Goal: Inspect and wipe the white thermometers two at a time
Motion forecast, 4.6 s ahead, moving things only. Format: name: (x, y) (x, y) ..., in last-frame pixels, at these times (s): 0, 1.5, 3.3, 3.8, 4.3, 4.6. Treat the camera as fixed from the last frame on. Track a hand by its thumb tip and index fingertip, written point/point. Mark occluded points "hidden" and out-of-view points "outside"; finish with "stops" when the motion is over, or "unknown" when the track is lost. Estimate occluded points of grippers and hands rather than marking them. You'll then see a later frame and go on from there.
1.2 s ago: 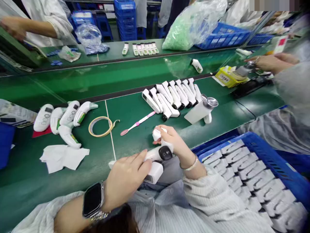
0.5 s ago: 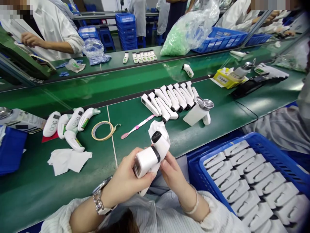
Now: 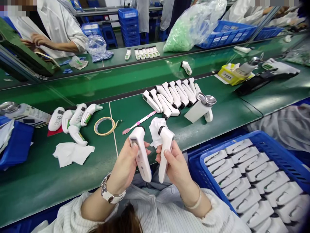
white thermometer with black tip: (141, 153) (175, 186) (266, 232) hidden hidden hidden
white thermometer with black tip: (165, 152) (173, 153) hidden hidden hidden hidden
white thermometer with black tip: (186, 67) (186, 67) (186, 67) (186, 67) (139, 69) (105, 68)
crumpled white wiping cloth: (156, 129) (163, 129) stops
left hand: (138, 140)/(141, 136) (178, 190)/(190, 189) unknown
right hand: (164, 149)/(163, 141) (178, 153)/(168, 155) unknown

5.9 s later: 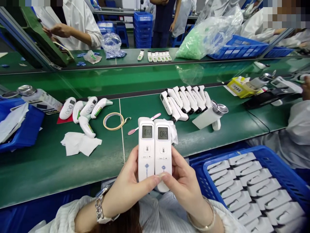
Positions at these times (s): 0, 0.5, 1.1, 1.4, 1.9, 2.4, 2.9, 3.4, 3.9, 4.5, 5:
white thermometer with black tip: (146, 150) (148, 151) (147, 149) (148, 148) (149, 148) (151, 152) (153, 151) (141, 148) (141, 138) (148, 146) (145, 148)
white thermometer with black tip: (163, 153) (166, 158) (163, 154) (162, 153) (164, 154) (166, 159) (166, 159) (168, 135) (154, 161) (170, 153) (183, 146)
crumpled white wiping cloth: (172, 131) (172, 131) (172, 131) (172, 131) (172, 131) (172, 131) (172, 131) (161, 132) (142, 148) (155, 137) (165, 128)
left hand: (160, 175)/(151, 146) (159, 180)/(154, 149) (157, 175)/(151, 148) (158, 173)/(151, 146) (157, 172)/(152, 146) (144, 152)/(154, 145) (144, 155)/(152, 146) (135, 147)/(144, 148) (137, 144)/(142, 141) (138, 148)/(152, 155) (136, 151)/(147, 143)
right hand: (162, 172)/(166, 143) (175, 157)/(160, 148) (161, 181)/(156, 151) (164, 175)/(158, 151) (175, 152)/(157, 147) (175, 146)/(158, 146) (169, 150)/(159, 145) (163, 139)/(165, 134) (148, 177)/(146, 153) unknown

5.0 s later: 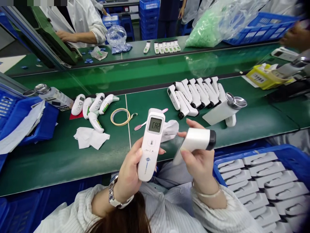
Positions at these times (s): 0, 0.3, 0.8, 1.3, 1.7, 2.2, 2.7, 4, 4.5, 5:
white thermometer with black tip: (151, 144) (160, 142) (154, 145) (153, 147) (156, 146) (154, 146) (153, 143) (151, 155) (153, 156) (155, 156)
white thermometer with black tip: (192, 143) (172, 152) (172, 147) (173, 149) (175, 148) (176, 145) (182, 140) (177, 156) stops
left hand: (142, 147)/(153, 139) (159, 156)/(157, 134) (164, 161)/(159, 138) (150, 144)/(156, 135) (153, 147)/(156, 135) (153, 153)/(150, 135) (149, 155)/(145, 133) (146, 140)/(164, 149) (148, 141)/(165, 147) (150, 141)/(163, 146)
right hand: (181, 150)/(182, 136) (179, 136)/(163, 138) (169, 139)/(164, 135) (179, 137)/(169, 131) (177, 141)/(169, 133) (176, 145)/(173, 134) (177, 148)/(186, 127) (183, 134)/(167, 132) (186, 136)/(169, 138) (179, 145)/(169, 140)

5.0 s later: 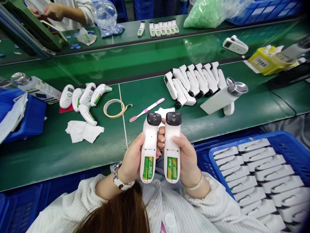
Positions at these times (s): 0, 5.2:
pair of white thermometers: (235, 45) (158, 53)
right hand: (174, 135)/(164, 130) (158, 59)/(161, 56)

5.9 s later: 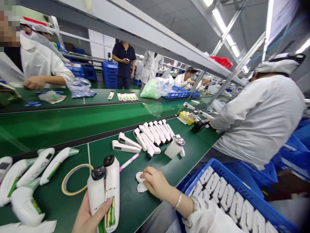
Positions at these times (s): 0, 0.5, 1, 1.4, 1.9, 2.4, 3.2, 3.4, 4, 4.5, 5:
white thermometer with black tip: (97, 197) (96, 206) (100, 199) (100, 197) (100, 196) (101, 198) (101, 200) (100, 200) (100, 201) (99, 197) (102, 199)
white thermometer with black tip: (112, 191) (112, 193) (115, 191) (116, 191) (117, 190) (117, 189) (119, 191) (119, 191) (118, 193) (116, 188) (118, 185)
crumpled white wiping cloth: (142, 182) (179, 141) (142, 177) (132, 193) (133, 193) (131, 194) (135, 194) (175, 154) (184, 141) (133, 187) (131, 191)
left hand: (113, 192)/(97, 183) (113, 195)/(98, 180) (114, 198)/(104, 180) (116, 198)/(106, 181) (115, 198)/(106, 182) (116, 201)/(105, 183) (117, 202)/(107, 185) (116, 202)/(106, 186) (117, 198)/(106, 185) (115, 199)/(104, 184) (116, 204)/(102, 186)
right hand: (146, 178)/(142, 176) (186, 143)/(180, 142) (144, 178)/(130, 175) (133, 189)/(120, 190) (135, 190)/(123, 193) (126, 193)/(119, 190) (131, 186)/(129, 184) (167, 156)/(171, 149) (184, 142)/(181, 139) (129, 187)/(129, 181) (122, 187)/(127, 185)

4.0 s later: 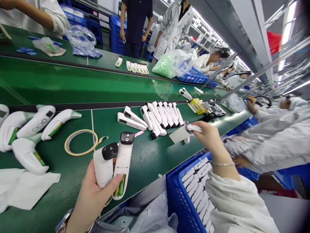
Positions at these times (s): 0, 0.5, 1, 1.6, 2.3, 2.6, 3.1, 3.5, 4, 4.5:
white thermometer with black tip: (123, 164) (121, 159) (123, 156) (121, 159) (121, 158) (121, 158) (120, 160) (120, 158) (121, 160) (139, 153)
crumpled white wiping cloth: (195, 129) (136, 161) (133, 164) (132, 166) (130, 166) (130, 166) (138, 155) (140, 152) (140, 152) hidden
left hand: (121, 169)/(110, 154) (119, 169)/(108, 153) (119, 173)/(106, 155) (119, 171)/(106, 152) (119, 172)/(107, 152) (119, 172)/(106, 152) (118, 170)/(108, 151) (119, 168)/(110, 153) (122, 167)/(114, 151) (96, 153)/(115, 152)
right hand: (196, 129)/(193, 125) (135, 161)/(136, 156) (127, 160)/(132, 159) (126, 161)/(131, 159) (123, 161)/(130, 161) (123, 161)/(131, 161) (140, 152)/(140, 148) (133, 162)/(129, 151) (132, 150)/(117, 150) (141, 145)/(134, 141)

